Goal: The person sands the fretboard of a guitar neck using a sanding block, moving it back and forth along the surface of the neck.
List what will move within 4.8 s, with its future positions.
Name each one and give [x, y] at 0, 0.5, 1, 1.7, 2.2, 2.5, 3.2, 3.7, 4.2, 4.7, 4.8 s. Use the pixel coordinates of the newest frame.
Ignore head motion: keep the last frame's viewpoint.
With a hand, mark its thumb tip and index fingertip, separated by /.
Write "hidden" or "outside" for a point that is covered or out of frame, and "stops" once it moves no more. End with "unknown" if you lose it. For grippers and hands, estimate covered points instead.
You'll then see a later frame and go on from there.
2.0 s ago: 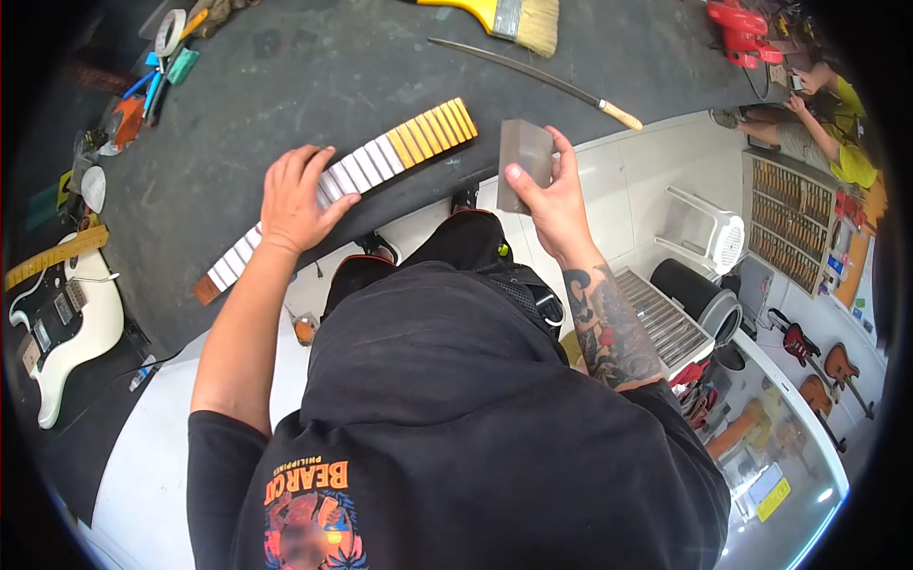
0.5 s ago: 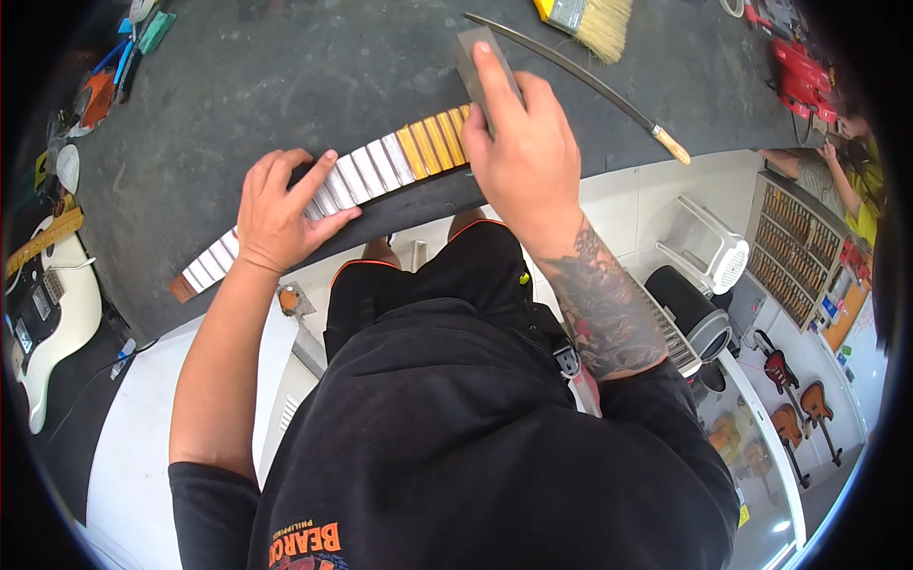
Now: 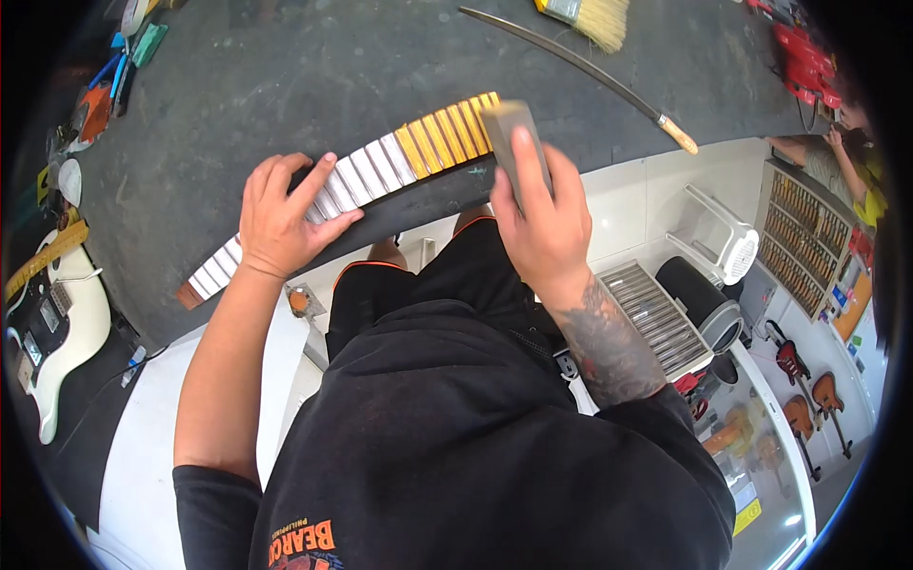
grey and yellow sanding block: [516, 147] [518, 168] [515, 163] [467, 45] [486, 102] [491, 123] [505, 174] [498, 174] [494, 148] [486, 125] [509, 179]
left hand: [349, 211]/[331, 156] [342, 210]/[324, 154] [340, 209]/[325, 152] [340, 209]/[320, 152] [342, 216]/[318, 156] [339, 218]/[320, 158] [339, 221]/[313, 163] [339, 221]/[315, 162] [341, 215]/[321, 159] stops
right hand: [507, 176]/[513, 128] [508, 193]/[513, 151] [503, 187]/[507, 146] [467, 103]/[455, 30] [484, 151]/[479, 86] [488, 171]/[487, 114] [492, 212]/[498, 165] [500, 205]/[499, 161] [484, 193]/[489, 141] [489, 167]/[483, 116] [501, 208]/[500, 170]

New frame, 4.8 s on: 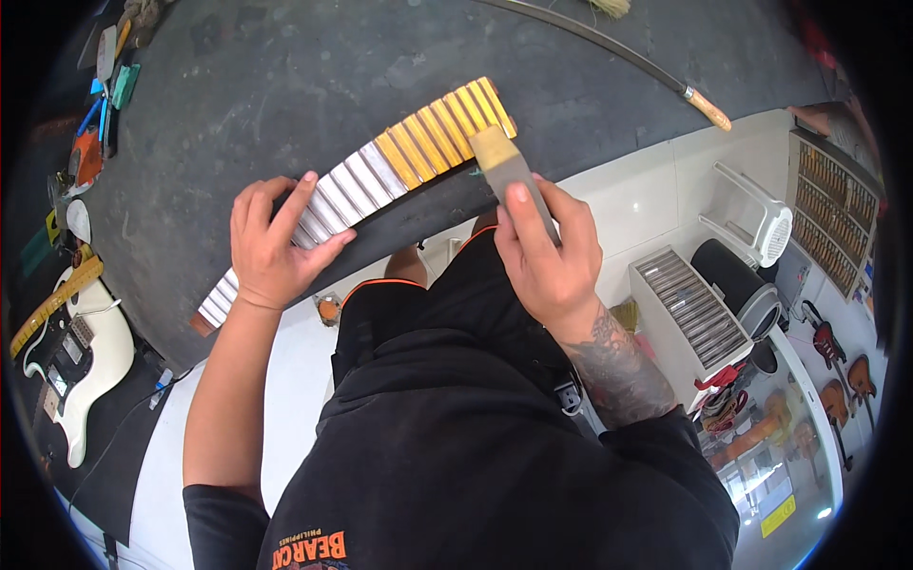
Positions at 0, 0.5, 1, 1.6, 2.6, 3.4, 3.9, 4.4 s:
grey and yellow sanding block: [512, 180] [509, 168] [512, 195] [488, 174] [480, 169] [469, 162] [512, 213] [546, 39]
guitar neck with white and yellow tape: [340, 197] [341, 196] [342, 193] [341, 198] [343, 199] [335, 196] [343, 189] [318, 209]
left hand: [341, 230]/[311, 173] [344, 228]/[313, 170] [342, 229]/[315, 172] [347, 229]/[317, 173] [348, 238]/[317, 178] [341, 227]/[311, 172] [345, 221]/[317, 166] [353, 289]/[305, 282]
right hand: [509, 213]/[496, 170] [513, 200]/[496, 161] [512, 228]/[509, 201] [489, 201]/[466, 156] [489, 201]/[467, 162] [479, 186]/[454, 145] [518, 245]/[510, 210] [548, 58]/[576, 16]

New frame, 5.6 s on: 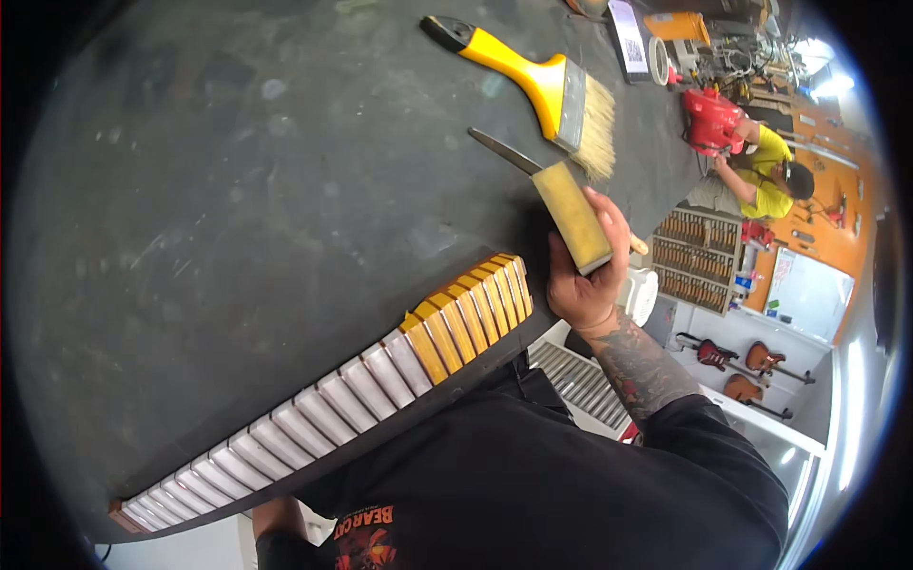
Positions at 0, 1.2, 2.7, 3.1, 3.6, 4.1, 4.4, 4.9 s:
grey and yellow sanding block: [572, 217] [577, 261] [556, 412] [525, 386] [527, 369] [525, 353] [499, 282] [499, 279]
guitar neck with white and yellow tape: [342, 402] [342, 402] [314, 403] [317, 403] [320, 398] [328, 396] stops
left hand: [286, 439]/[266, 434] [271, 528]/[226, 526] [262, 445]/[166, 432] [258, 447]/[168, 434] [257, 446]/[164, 434] stops
right hand: [552, 234]/[601, 207] [543, 301]/[626, 233] [511, 410]/[581, 403] [509, 378]/[599, 344] [504, 382]/[558, 374] [501, 364]/[556, 358] [486, 315]/[544, 287] [487, 317]/[543, 296]

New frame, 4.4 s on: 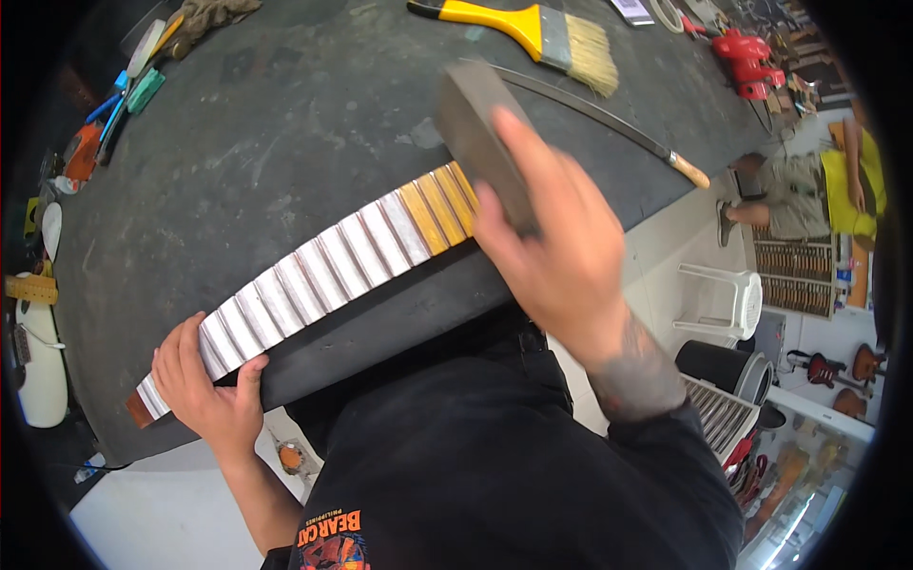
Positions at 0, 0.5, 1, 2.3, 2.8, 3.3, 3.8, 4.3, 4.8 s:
grey and yellow sanding block: [485, 142] [488, 144] [541, 188] [560, 197] [562, 207] [547, 165] [597, 239] [454, 133] [468, 152]
guitar neck with white and yellow tape: [328, 269] [334, 270] [341, 273] hidden [348, 277] [351, 279] [341, 267] [329, 288] [329, 284]
right hand: [500, 203]/[514, 123] [505, 212]/[518, 134] [528, 228]/[554, 159] [544, 232]/[581, 168] [553, 241]/[578, 175] [542, 208]/[566, 141] [557, 276]/[619, 226] [465, 191]/[472, 111] [479, 207]/[486, 137]

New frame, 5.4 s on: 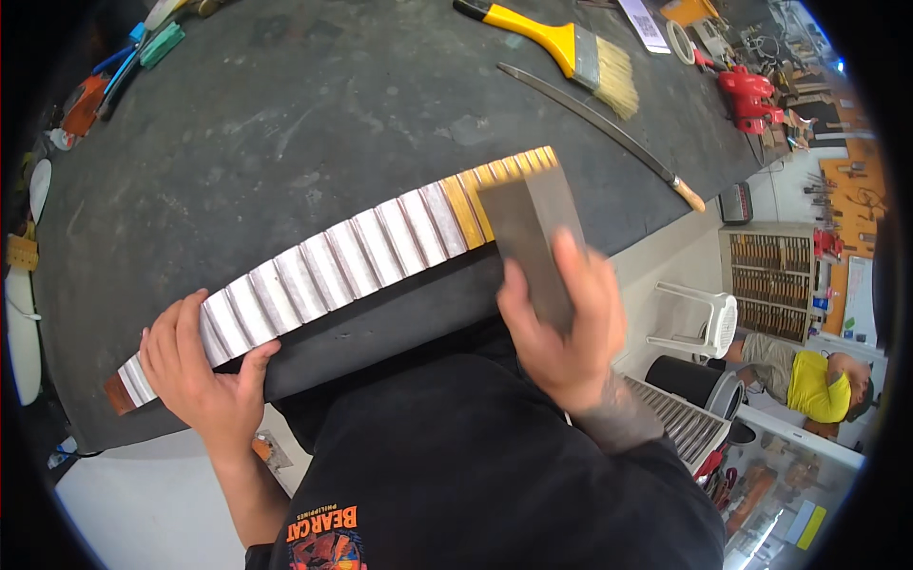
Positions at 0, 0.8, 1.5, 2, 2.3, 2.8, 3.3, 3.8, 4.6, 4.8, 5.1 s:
grey and yellow sanding block: [535, 242] [474, 130] [555, 286] [454, 155] [497, 242] [423, 129] [431, 121] [565, 309] [549, 390] [535, 289] [538, 243]
guitar neck with white and yellow tape: [345, 262] [336, 266] [343, 275] [326, 279] [335, 281] [318, 270] [313, 262] [330, 249] [268, 287] [279, 288] [278, 297]
left hand: [280, 337]/[193, 296] [279, 340]/[193, 298] [281, 344]/[196, 301] [286, 343]/[199, 300] [282, 344]/[198, 301] [280, 339]/[197, 297] [268, 330]/[195, 295] [273, 330]/[196, 294] [210, 357]/[148, 292] [221, 359]/[148, 290] [220, 355]/[150, 298]
right hand: [516, 250]/[548, 208] [480, 178]/[502, 111] [532, 308]/[584, 273] [457, 211]/[480, 140] [480, 265]/[517, 209] [442, 191]/[454, 118] [442, 186]/[451, 113] [539, 327]/[614, 313] [568, 410]/[546, 377] [554, 339]/[533, 289] [554, 302]/[558, 203]

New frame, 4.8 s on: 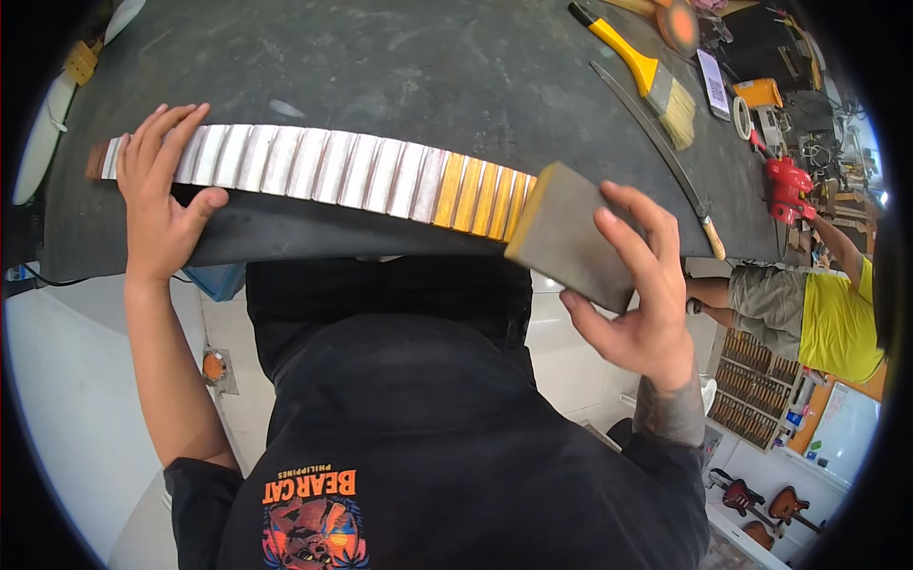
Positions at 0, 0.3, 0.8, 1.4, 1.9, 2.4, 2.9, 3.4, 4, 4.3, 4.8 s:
grey and yellow sanding block: [576, 237] [592, 194] [631, 170] [614, 182] [450, 142] [456, 92] [440, 95] [439, 104] [414, 161] [476, 46] [391, 176]
guitar neck with white and yellow tape: [328, 165] [322, 175] [335, 147] [345, 128] [337, 122] [344, 124] [345, 122] [346, 121] [340, 124] [355, 130] [326, 111]
left hand: [238, 205]/[202, 114] [238, 204]/[198, 123] [220, 164]/[205, 83] [211, 70]/[211, 60] [237, 76]/[222, 66] [230, 73]/[216, 68] unknown
right hand: [572, 302]/[583, 222] [591, 253]/[618, 165] [636, 218]/[638, 125] [562, 215]/[630, 118] [420, 221]/[414, 131] [426, 173]/[418, 77] [415, 158]/[404, 76] [413, 177]/[386, 99] [419, 171]/[393, 87] [467, 42]/outside [390, 191]/[358, 122]

